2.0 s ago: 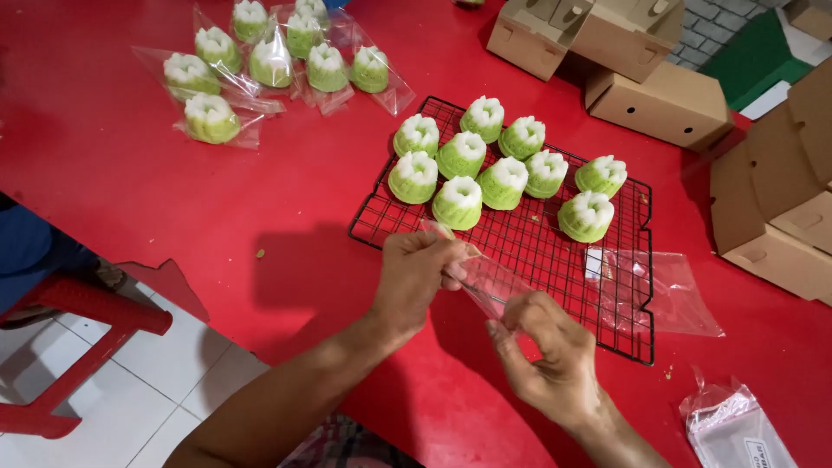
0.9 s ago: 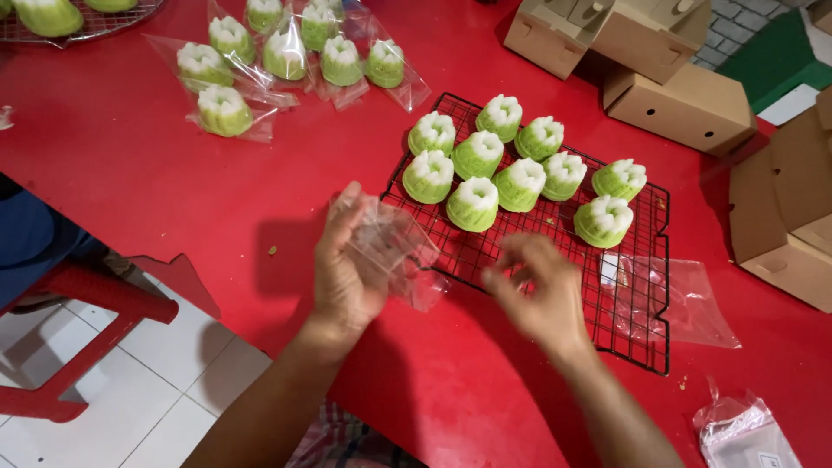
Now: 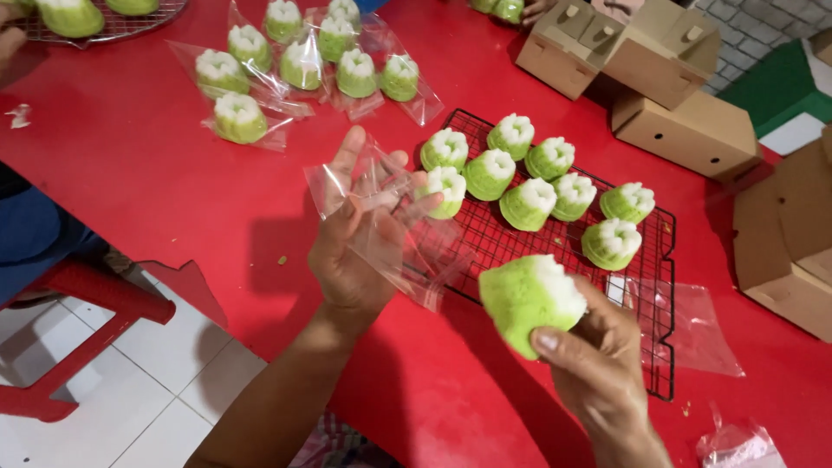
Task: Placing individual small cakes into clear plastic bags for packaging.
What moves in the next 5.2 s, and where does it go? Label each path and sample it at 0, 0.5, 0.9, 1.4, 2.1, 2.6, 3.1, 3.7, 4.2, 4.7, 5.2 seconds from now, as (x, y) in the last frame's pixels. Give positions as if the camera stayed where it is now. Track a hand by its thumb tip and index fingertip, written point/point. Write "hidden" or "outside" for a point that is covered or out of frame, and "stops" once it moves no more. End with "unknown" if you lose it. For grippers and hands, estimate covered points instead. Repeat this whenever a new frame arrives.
green and white cake: (532, 302) (498, 318) (505, 295) (507, 292) (523, 284) (571, 248) (567, 240) (573, 238) (565, 233) (571, 231) (580, 229)
clear plastic bag: (390, 226) (432, 250) (460, 244) (467, 230) (483, 216) (545, 206) (540, 202) (553, 212) (548, 208) (555, 209) (571, 200)
left hand: (353, 200)/(359, 135) (424, 248)/(406, 146) (471, 239)/(436, 154) (466, 233)/(447, 161) (472, 228)/(461, 163) (560, 307)/(517, 205) (524, 269)/(530, 214) (541, 272)/(551, 221) (531, 266)/(546, 217) (539, 266)/(556, 218) (541, 257)/(542, 199)
right hand: (543, 340)/(537, 287) (487, 359)/(502, 293) (488, 327)/(505, 272) (490, 325)/(507, 273) (500, 323)/(526, 263) (554, 269)/(567, 241) (546, 270)/(568, 224) (547, 257)/(588, 227) (538, 260)/(584, 229) (546, 257)/(590, 238) (574, 259)/(587, 206)

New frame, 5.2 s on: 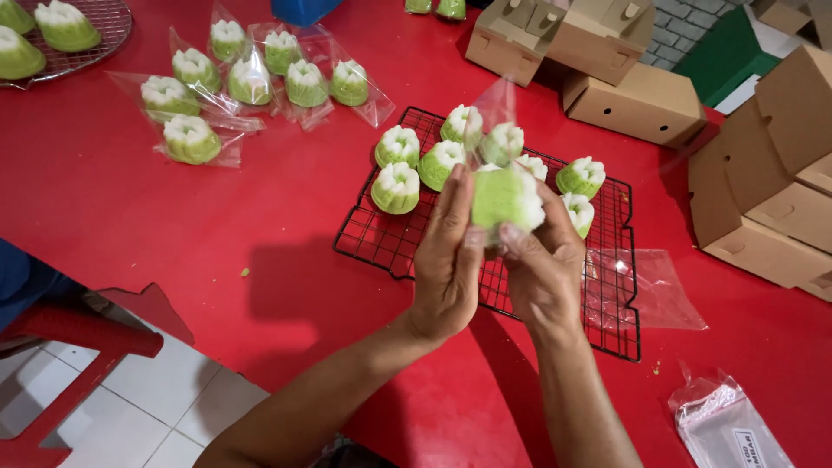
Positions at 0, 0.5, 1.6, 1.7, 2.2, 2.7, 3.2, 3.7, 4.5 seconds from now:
green and white cake: (504, 202) (481, 187) (477, 205) (472, 204) (503, 198) (492, 199) (498, 186) (484, 186) (459, 197)
clear plastic bag: (498, 175) (482, 166) (479, 191) (476, 191) (494, 174) (492, 190) (498, 169) (484, 170) (461, 192)
left hand: (474, 233)/(466, 177) (434, 200)/(438, 153) (487, 221)/(444, 194) (476, 218)/(436, 196) (474, 237)/(471, 183) (479, 231)/(478, 184) (535, 248)/(535, 202) (525, 244)/(524, 197) (527, 243)/(529, 212)
right hand: (511, 233)/(522, 181) (511, 236)/(549, 204) (531, 221)/(536, 224) (531, 221)/(521, 228) (488, 229)/(517, 178) (475, 231)/(512, 183) (514, 221)/(533, 191) (500, 235)/(511, 184) (473, 224)/(474, 179)

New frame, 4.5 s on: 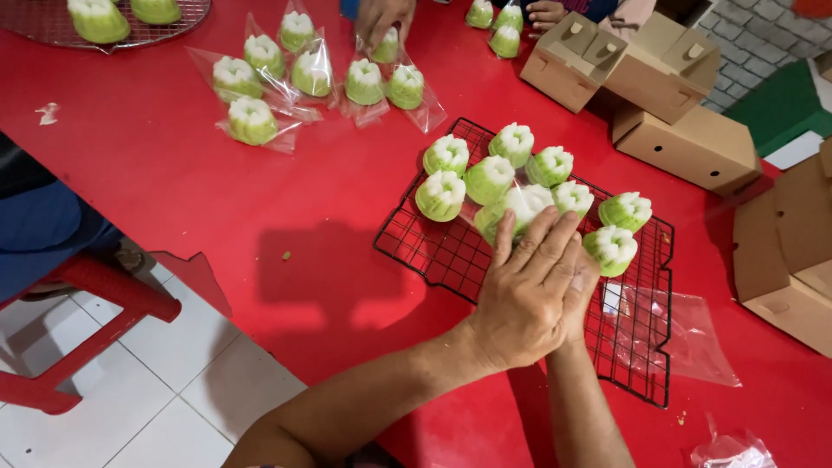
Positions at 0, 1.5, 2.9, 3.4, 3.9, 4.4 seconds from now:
green and white cake: (515, 214) (528, 225) (505, 229) (399, 254) (357, 136) (372, 139)
clear plastic bag: (517, 211) (530, 237) (516, 237) (424, 263) (370, 134) (379, 140)
pack of clear plastic bags: (733, 454) (733, 454) (733, 454) (733, 454) (733, 454) outside
left hand: (581, 271)/(584, 240) (562, 310)/(524, 216) (546, 304)/(532, 254) (390, 259)/(390, 213) (374, 135)/(358, 113) (636, 374)/(634, 377)
right hand: (525, 243)/(531, 199) (508, 266)/(556, 220) (499, 267)/(518, 222) (455, 265)/(445, 237) (756, 409)/(754, 393) (730, 462)/outside

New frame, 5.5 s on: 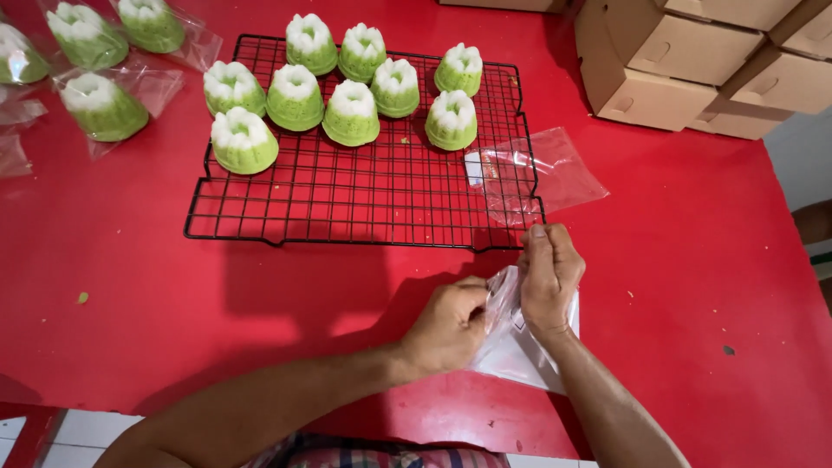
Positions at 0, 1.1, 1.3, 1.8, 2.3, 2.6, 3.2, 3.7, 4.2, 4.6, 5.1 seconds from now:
clear plastic bag: (501, 302) (472, 290) (463, 269) (480, 285) (446, 220) (462, 216) (439, 213) (432, 228) (371, 242) (328, 215) (302, 262)
pack of clear plastic bags: (526, 335) (524, 323) (553, 317) stops
left hand: (498, 315)/(493, 323) (444, 286)/(442, 288) (429, 259)/(423, 271) (472, 274)/(453, 285) (430, 232)/(430, 242) (419, 224)/(393, 246) (407, 234)/(369, 253) (379, 227)/(349, 245) (337, 206)/(326, 234) (228, 176)/(319, 177) (239, 210)/(285, 181)
right hand: (538, 229)/(521, 247) (527, 236)/(520, 237) (550, 235)/(549, 235) (476, 293)/(471, 198) (467, 221)/(477, 186) (528, 218)/(564, 169) (445, 253)/(443, 223) (437, 264)/(428, 255) (382, 370)/(352, 267) (373, 300)/(344, 252) (299, 340)/(249, 292)

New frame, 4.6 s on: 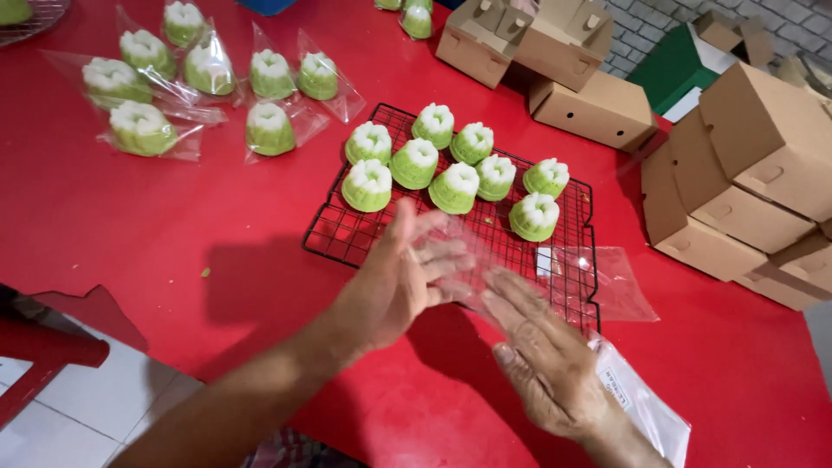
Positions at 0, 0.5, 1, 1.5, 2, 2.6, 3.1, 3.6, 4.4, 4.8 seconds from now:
green and white cake: (534, 216) (534, 216) (534, 216) (534, 216) (534, 216) (536, 214) (555, 252) (504, 318) (492, 293) (489, 279)
clear plastic bag: (468, 266) (439, 298) (431, 294) (433, 304) (431, 286) (399, 237) (391, 223) (395, 234) (412, 237) (421, 225)
left hand: (403, 214)/(448, 232) (413, 244)/(409, 226) (374, 233)/(403, 234) (441, 260)/(407, 229) (406, 221)/(397, 211) (367, 163)/(370, 164) (350, 172)/(365, 144) (355, 205)/(364, 151) (373, 201)/(396, 158) (396, 197)/(407, 142)
right hand: (497, 346)/(485, 300) (443, 360)/(414, 310) (455, 356)/(414, 319) (439, 360)/(434, 297) (461, 352)/(452, 318) (515, 231)/(553, 219) (562, 280)/(549, 259) (522, 368)/(494, 315) (485, 340)/(495, 273) (469, 323)/(504, 262)

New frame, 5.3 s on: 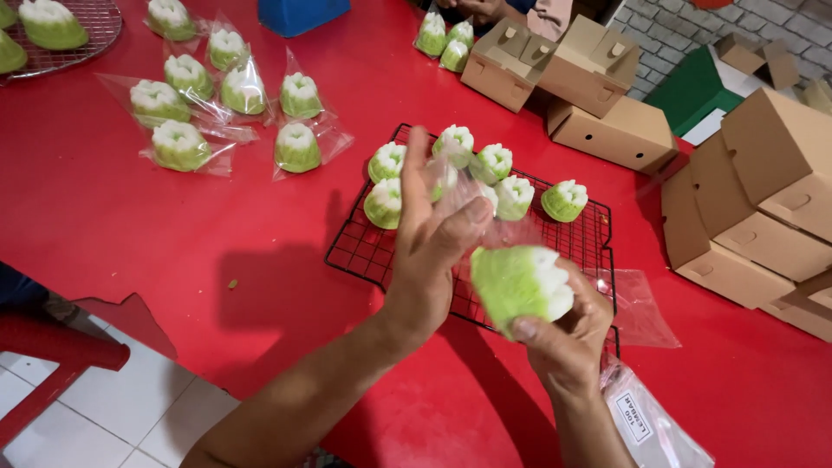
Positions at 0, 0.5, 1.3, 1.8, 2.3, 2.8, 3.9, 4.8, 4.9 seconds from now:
green and white cake: (521, 286) (541, 267) (535, 259) (522, 256) (541, 254) (561, 257) (515, 269) (536, 287) (529, 281)
clear plastic bag: (481, 234) (489, 203) (493, 196) (489, 194) (507, 190) (533, 177) (488, 217) (484, 228) (485, 229)
left hand: (479, 217)/(424, 134) (518, 304)/(486, 229) (490, 249)/(489, 228) (479, 205)/(482, 197) (515, 207)/(511, 211) (541, 221)/(555, 211) (464, 228)/(465, 230) (451, 216)/(443, 217) (454, 216)/(447, 217)
right hand: (517, 327)/(534, 265) (546, 291)/(540, 257) (516, 265)/(539, 248) (499, 263)/(537, 248) (496, 264)/(554, 226) (521, 257)/(565, 224) (492, 269)/(519, 239) (514, 305)/(555, 263) (513, 304)/(549, 263)

